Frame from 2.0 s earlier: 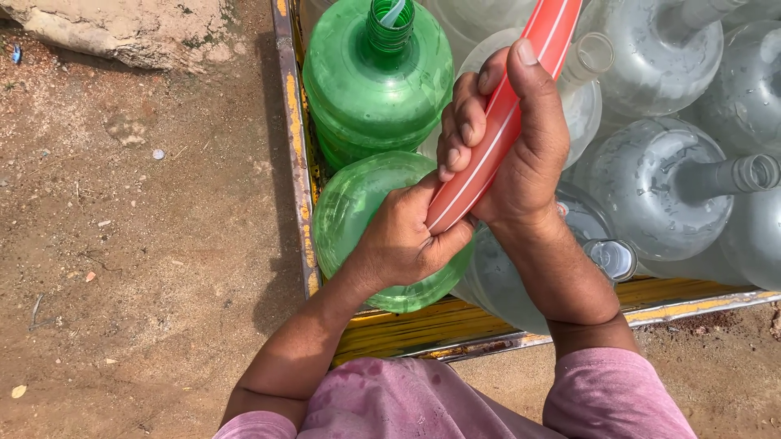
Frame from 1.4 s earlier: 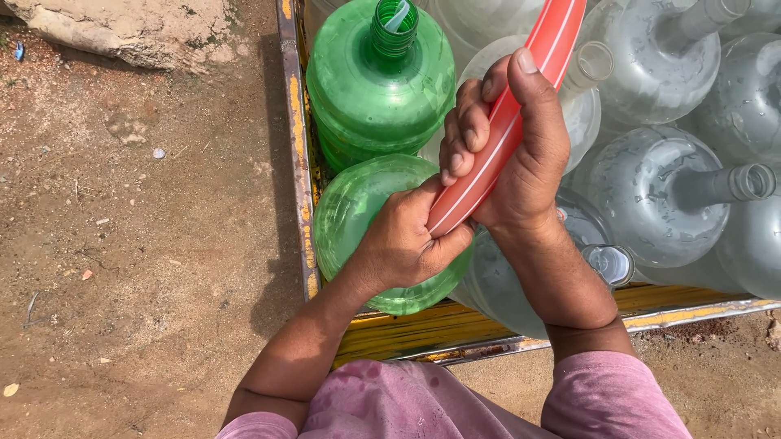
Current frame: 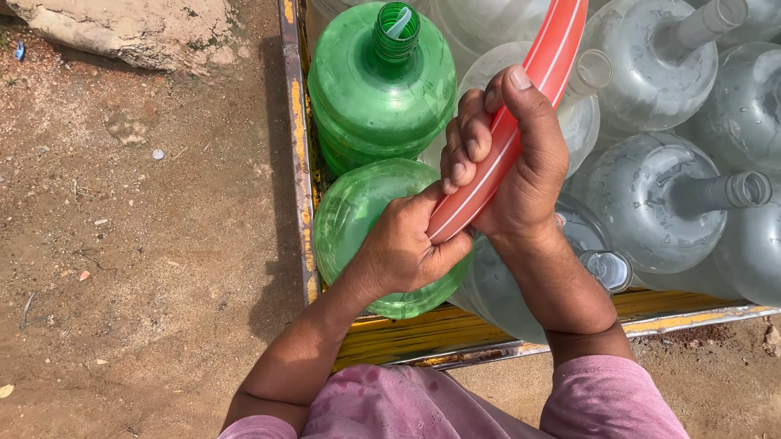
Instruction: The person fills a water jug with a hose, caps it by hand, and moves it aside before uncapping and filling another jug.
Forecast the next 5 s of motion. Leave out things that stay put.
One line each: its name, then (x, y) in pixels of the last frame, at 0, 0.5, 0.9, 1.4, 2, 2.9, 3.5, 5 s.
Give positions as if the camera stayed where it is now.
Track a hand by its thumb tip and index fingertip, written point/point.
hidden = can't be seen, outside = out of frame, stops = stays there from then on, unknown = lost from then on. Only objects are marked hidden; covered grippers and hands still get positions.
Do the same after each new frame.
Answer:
red hose with white stripes: (506, 134) (505, 137) (504, 136) (505, 133) (503, 133) (473, 127) (460, 149) (466, 143)
left hand: (465, 235)/(465, 193) (463, 236)/(464, 193) (464, 232)/(463, 192) (463, 233)/(464, 188) (460, 231)/(463, 190) (455, 213)/(453, 188) (459, 216)/(449, 172) (444, 213)/(441, 158)
right hand: (522, 77)/(493, 112) (522, 78)/(491, 114) (520, 75)/(490, 111) (520, 74)/(491, 109) (522, 69)/(491, 105) (492, 63)/(470, 95) (471, 79)/(465, 112) (489, 66)/(467, 109)

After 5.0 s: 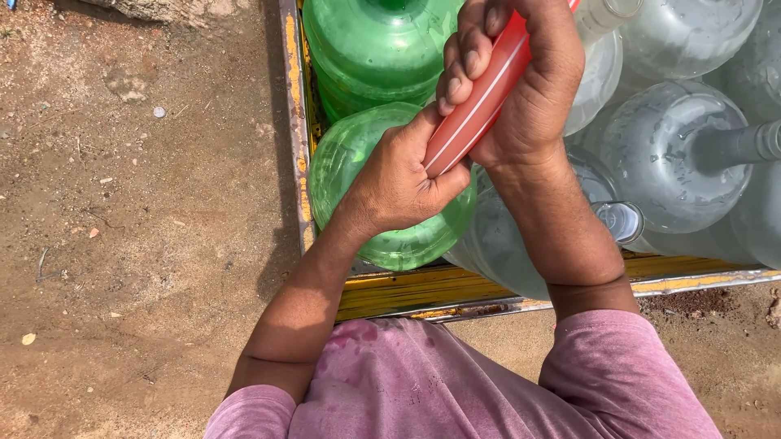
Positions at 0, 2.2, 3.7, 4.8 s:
red hose with white stripes: (492, 83) (502, 61) (495, 77) (501, 82)
right hand: outside/(498, 38) outside/(495, 20) outside/(479, 93) outside/(488, 90)

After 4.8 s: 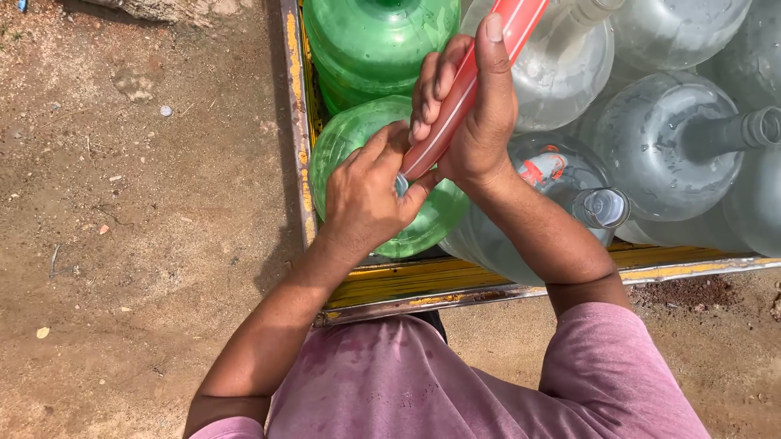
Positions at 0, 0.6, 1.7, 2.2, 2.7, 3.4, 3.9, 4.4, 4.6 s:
red hose with white stripes: (461, 93) (465, 103) (466, 101) (452, 104) (450, 111) (453, 102) stops
left hand: (436, 186)/(413, 126) (418, 178)/(398, 133) (432, 178)/(418, 131) (431, 175)/(418, 135) (431, 179)/(418, 137) stops
right hand: (504, 18)/(451, 100) (521, 9)/(457, 91) (541, 43)/(460, 73) (513, 45)/(442, 88) (510, 49)/(438, 100) (505, 50)/(437, 100) (496, 49)/(437, 98) (494, 51)/(439, 96) (494, 56)/(438, 97)

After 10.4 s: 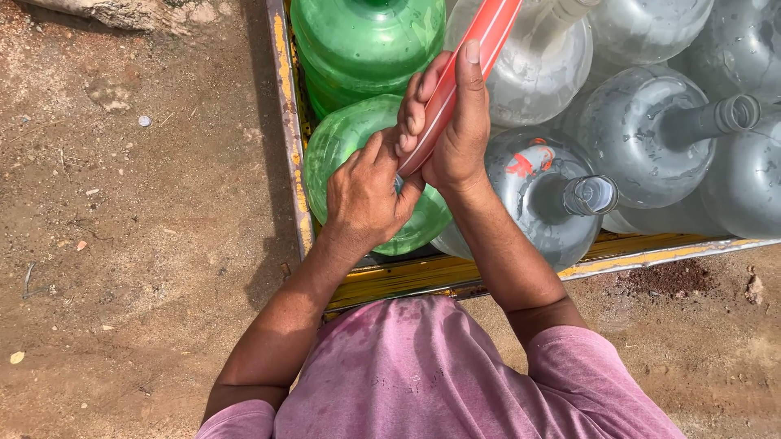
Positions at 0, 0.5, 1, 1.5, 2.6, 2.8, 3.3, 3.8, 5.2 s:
left hand: (420, 177)/(407, 134) (420, 175)/(407, 135) (423, 175)/(401, 119) (419, 180)/(400, 126) (407, 184)/(387, 131) (415, 187)/(389, 131) (419, 170)/(405, 149) (417, 168)/(403, 143) (417, 168)/(405, 135)
right hand: (484, 41)/(430, 90) (508, 57)/(431, 107) (518, 34)/(440, 97) (514, 33)/(433, 96) (541, 28)/(445, 90) (533, 26)/(441, 89) (531, 15)/(432, 64) (536, 29)/(427, 78) (520, 31)/(427, 74)

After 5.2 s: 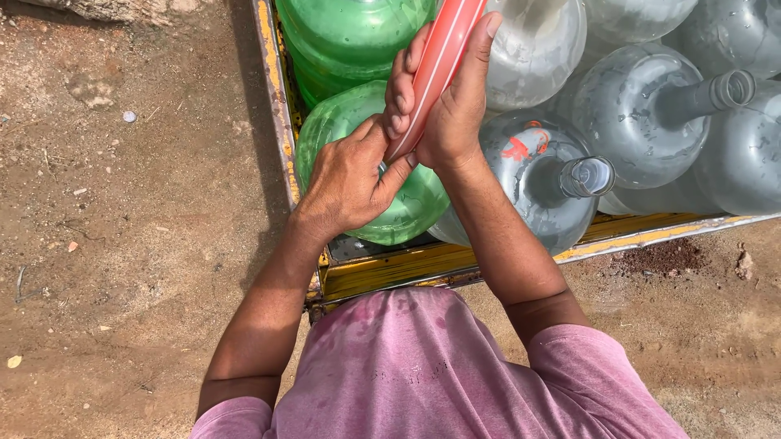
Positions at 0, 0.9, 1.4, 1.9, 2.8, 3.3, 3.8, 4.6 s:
red hose with white stripes: (432, 76) (416, 84) (424, 60) (418, 82) (419, 85) (422, 79) stops
right hand: (512, 19)/(419, 65) (488, 17)/(405, 59) (486, 17)/(404, 63) (484, 18)/(402, 66) (486, 30)/(401, 77) (485, 31)/(403, 77) stops

